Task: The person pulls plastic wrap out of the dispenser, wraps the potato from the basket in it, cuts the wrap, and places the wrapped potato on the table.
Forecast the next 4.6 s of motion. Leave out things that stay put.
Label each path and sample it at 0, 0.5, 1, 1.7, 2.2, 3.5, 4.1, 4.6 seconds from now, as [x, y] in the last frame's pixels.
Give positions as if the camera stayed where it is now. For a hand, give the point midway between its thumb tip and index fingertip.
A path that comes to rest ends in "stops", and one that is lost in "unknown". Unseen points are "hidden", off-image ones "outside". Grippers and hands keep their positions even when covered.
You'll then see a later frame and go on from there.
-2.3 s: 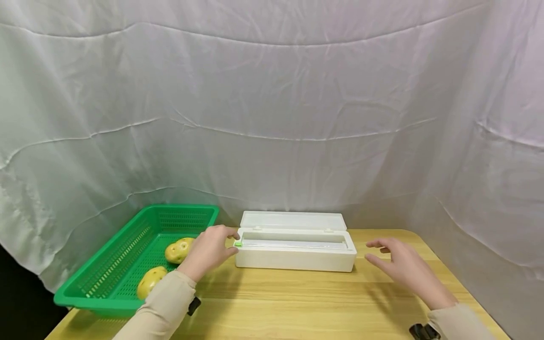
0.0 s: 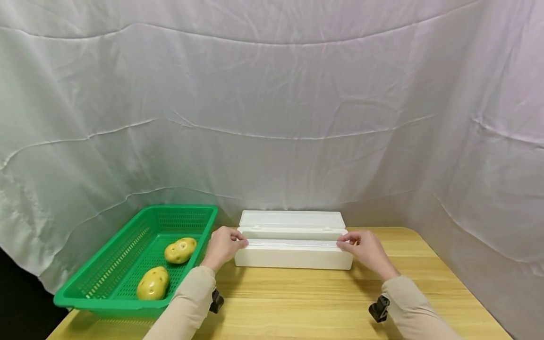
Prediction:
clear plastic wrap: [292, 243] [294, 242] [295, 241] [294, 239] [295, 238] [295, 233] stops
left hand: [248, 242] [247, 241] [247, 240] [246, 235] [246, 231] [245, 222] [245, 218] [245, 215]
right hand: [339, 243] [342, 242] [344, 241] [346, 239] [346, 235] [348, 226] [348, 223] [349, 219]

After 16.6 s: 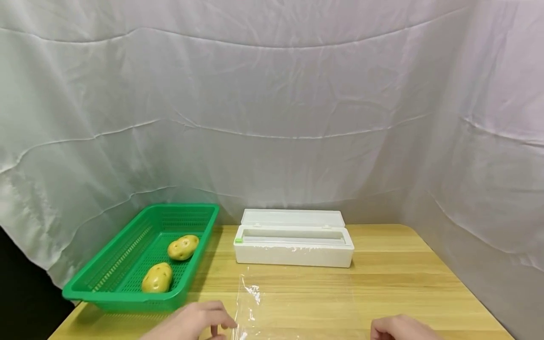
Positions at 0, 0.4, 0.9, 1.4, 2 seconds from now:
left hand: [233, 335] [222, 291] [209, 254] [201, 237] [198, 230]
right hand: outside [370, 333] [366, 309] [374, 295] [380, 293]

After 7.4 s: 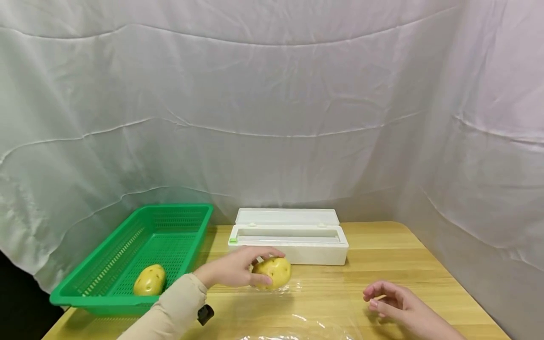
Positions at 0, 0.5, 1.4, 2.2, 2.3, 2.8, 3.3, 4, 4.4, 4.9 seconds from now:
yellow potato: [271, 273] [289, 296] [296, 313] [295, 312] [295, 311] stops
left hand: [281, 271] [299, 294] [302, 309] [300, 303] [299, 303] [297, 302] [291, 299] [277, 299] [247, 337] outside
right hand: [372, 299] [372, 302] [372, 304] [372, 305] [372, 305] [371, 305] [370, 305] [363, 312] outside outside

